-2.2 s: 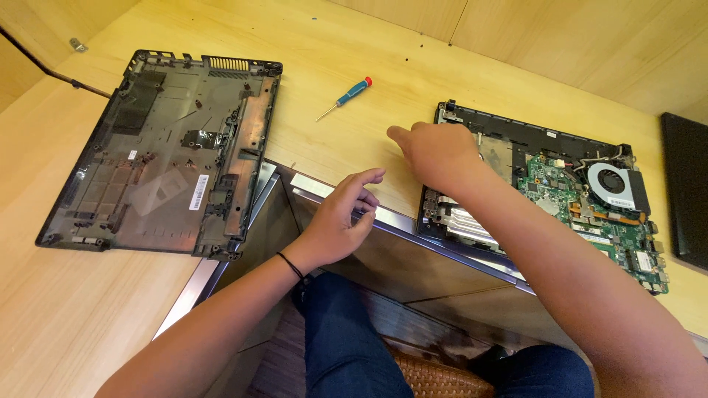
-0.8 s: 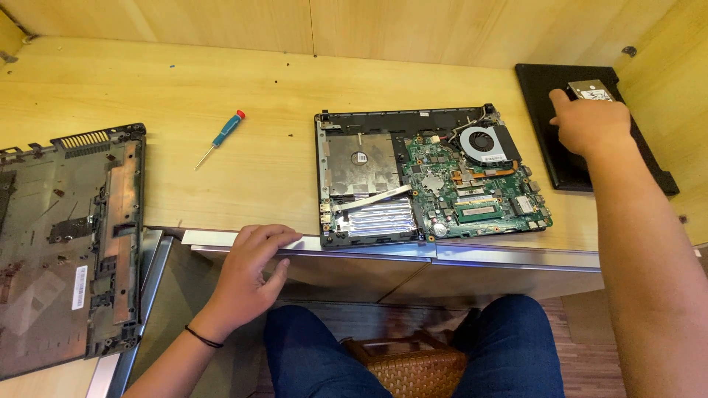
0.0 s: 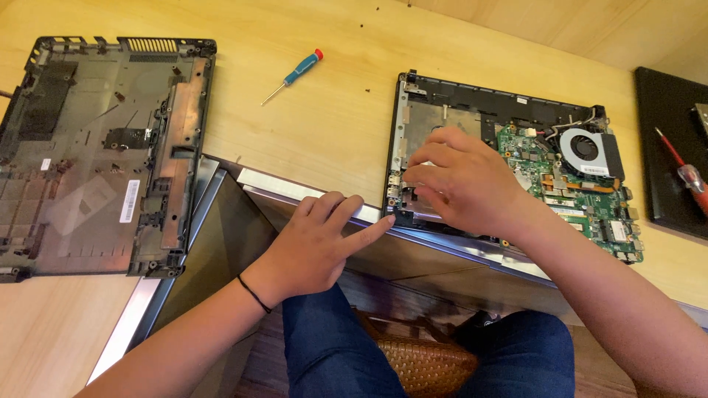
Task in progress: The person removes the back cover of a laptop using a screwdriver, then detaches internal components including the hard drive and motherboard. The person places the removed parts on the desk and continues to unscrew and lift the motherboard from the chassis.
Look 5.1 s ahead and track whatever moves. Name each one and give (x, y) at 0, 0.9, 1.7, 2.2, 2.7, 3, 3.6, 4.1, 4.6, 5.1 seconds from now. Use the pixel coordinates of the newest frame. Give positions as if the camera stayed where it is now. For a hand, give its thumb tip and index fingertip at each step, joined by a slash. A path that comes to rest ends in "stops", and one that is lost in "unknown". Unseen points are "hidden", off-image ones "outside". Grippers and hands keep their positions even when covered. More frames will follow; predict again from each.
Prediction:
flat white ribbon cable: hidden hidden hidden hidden hidden hidden (442, 175) (440, 176) (461, 200) hidden
right hand: (420, 186)/(414, 180) (396, 191)/(400, 188) (400, 189)/(400, 187) (398, 195)/(406, 187) (403, 184)/(398, 182) (402, 194)/(407, 188) (425, 169)/(422, 172) (443, 174)/(430, 173) (457, 195)/(454, 201) (516, 94)/(499, 90)

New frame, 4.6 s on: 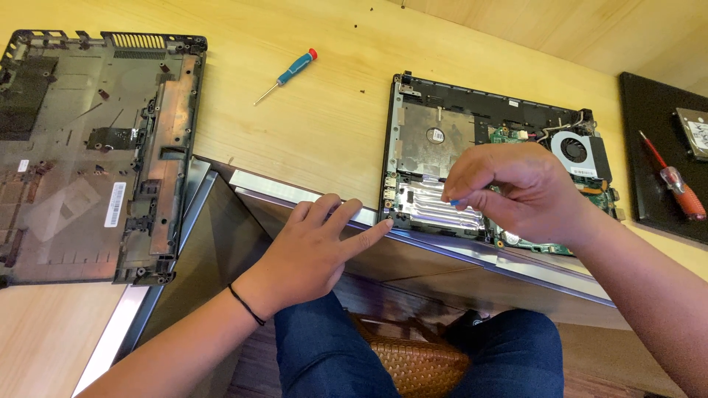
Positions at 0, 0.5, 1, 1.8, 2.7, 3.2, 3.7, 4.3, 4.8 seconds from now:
flat white ribbon cable: (457, 201) hidden hidden (510, 74) stops
red-handled screwdriver: (670, 176) (670, 176) (670, 176) (663, 146) (667, 163) outside outside outside outside
left hand: (337, 256)/(388, 224) (333, 257)/(385, 225) (335, 256)/(387, 225) (408, 222)/(417, 190) (415, 214)/(422, 188) (416, 195)/(420, 189) (420, 188)/(423, 174) (416, 155)/(425, 141) (414, 155)/(421, 140)
right hand: (458, 197)/(455, 203) (509, 96)/(492, 92) (532, 76)/(520, 62) (639, 163)/(640, 152) (647, 173)/(641, 166) outside outside outside outside

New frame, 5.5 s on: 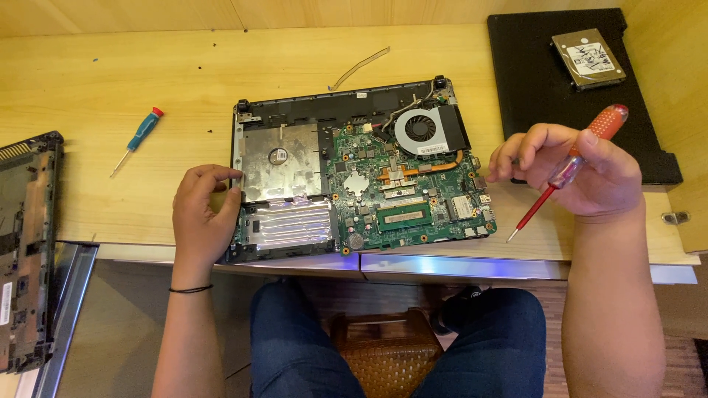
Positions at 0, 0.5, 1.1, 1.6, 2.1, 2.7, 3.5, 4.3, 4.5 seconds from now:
red-handled screwdriver: (568, 171) (577, 161) (533, 165) (522, 197) (499, 194) (522, 205) (543, 117) (585, 104) (582, 107)
green motherboard with cooling fan: (406, 181) (406, 181) (406, 181) (406, 181) (403, 178) (424, 179) (451, 88) (514, 92) (488, 125)
right hand: (584, 146)/(527, 171) (603, 128)/(545, 151) (518, 159)/(524, 87) (485, 191)/(492, 149) (471, 170)/(485, 167) (504, 187)/(516, 172) (538, 87)/(534, 85) (590, 83)/(562, 72) (576, 104)/(561, 95)

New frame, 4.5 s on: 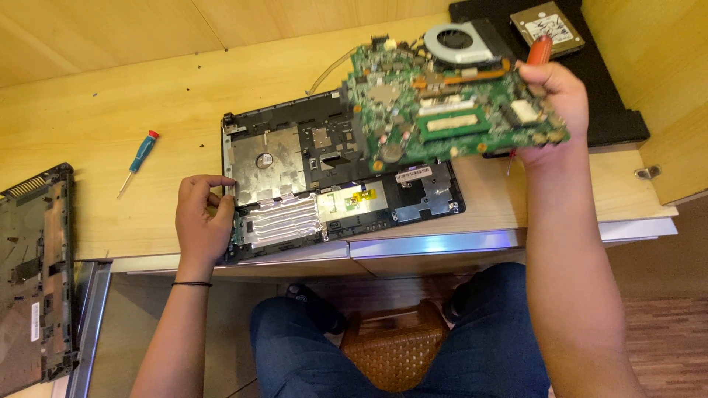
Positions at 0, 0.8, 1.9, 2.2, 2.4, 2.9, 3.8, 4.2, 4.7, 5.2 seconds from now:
red-handled screwdriver: (532, 75) (499, 172) (376, 111) (370, 116) (370, 124) (386, 122) (394, 119) (393, 115) (382, 121) (387, 106)
green motherboard with cooling fan: (451, 104) (415, 186) (410, 187) (410, 187) (409, 186) (415, 187) (416, 190) (417, 189) (413, 185) (421, 184)
left hand: (227, 196)/(233, 186) (229, 197)/(234, 183) (231, 201)/(232, 181) (323, 211)/(329, 180) (332, 201)/(336, 183) (333, 199)/(334, 186) (330, 200)/(334, 186) (325, 204)/(334, 189) (327, 201)/(335, 185) (348, 147)/(344, 127)
right hand: (526, 72)/(512, 67) (472, 166)/(471, 132) (378, 131)/(375, 125) (380, 131)/(378, 128) (384, 131)/(380, 131) (391, 134)/(390, 131) (394, 133)/(393, 132) (395, 132)/(393, 130) stops

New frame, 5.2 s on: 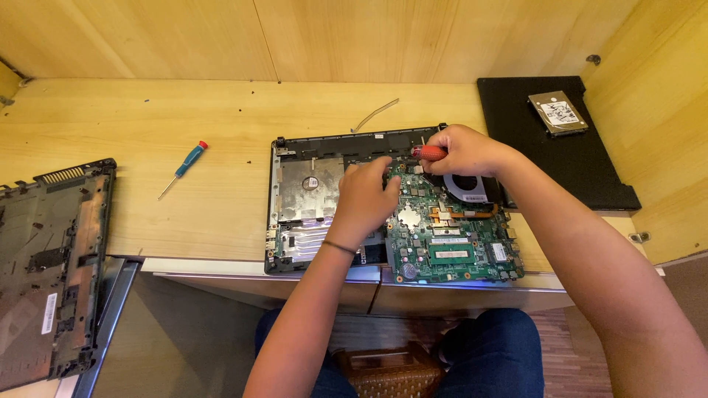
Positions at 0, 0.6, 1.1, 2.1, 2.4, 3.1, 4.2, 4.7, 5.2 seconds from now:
red-handled screwdriver: (429, 153) (434, 161) (435, 162) (444, 158) (440, 144) (548, 233) (438, 173) (443, 174) (433, 168)
left hand: (398, 182)/(393, 165) (413, 167)/(413, 172) (411, 169)/(412, 175) (410, 169)/(410, 174) (409, 169)/(411, 175) (404, 168)/(409, 171) (410, 174)/(414, 174) (421, 170)/(412, 179) (412, 177)/(419, 168)
right hand: (432, 172)/(429, 170) (431, 173)/(432, 170) (430, 174)/(433, 171) (435, 171)/(438, 170) (431, 163)/(429, 160) (516, 216)/(509, 210) (443, 182)/(436, 175) (440, 183)/(438, 176) (434, 183)/(438, 181)

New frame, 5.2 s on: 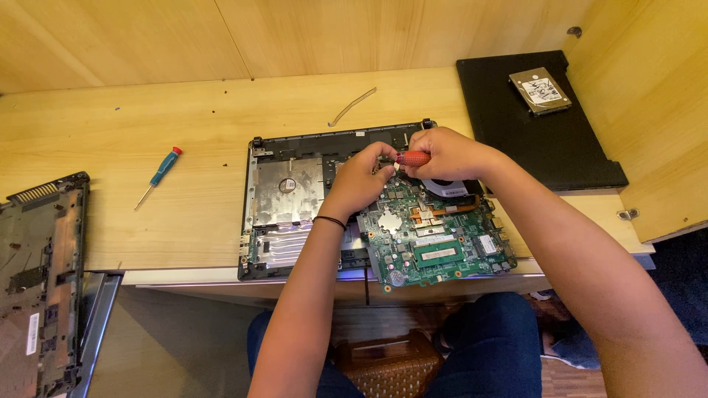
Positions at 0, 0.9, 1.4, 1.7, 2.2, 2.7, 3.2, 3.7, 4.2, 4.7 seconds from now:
red-handled screwdriver: (410, 158) (410, 156) (403, 161) (408, 159) (408, 166) (407, 163) (423, 125) (420, 115) (481, 139) (532, 204)
green motherboard with cooling fan: (434, 221) (433, 223) (434, 223) (430, 224) (433, 224) (432, 222) (433, 225) (425, 217) (429, 205) (451, 220)
left hand: (389, 169)/(396, 159) (388, 172)/(399, 171) (389, 173)/(395, 165) (388, 173)/(397, 168) (390, 173)/(398, 168) (390, 174)/(396, 166) (388, 173)/(393, 160) (379, 165)/(383, 148) (378, 159)/(375, 141) (405, 166)/(408, 145)
right hand: (413, 174)/(417, 170) (415, 174)/(409, 169) (411, 177)/(409, 173) (412, 177)/(406, 173) (410, 179)/(415, 174) (410, 178)/(416, 174) (411, 151)/(411, 145) (412, 137)/(406, 127) (465, 152)/(470, 140) (507, 195)/(505, 181)

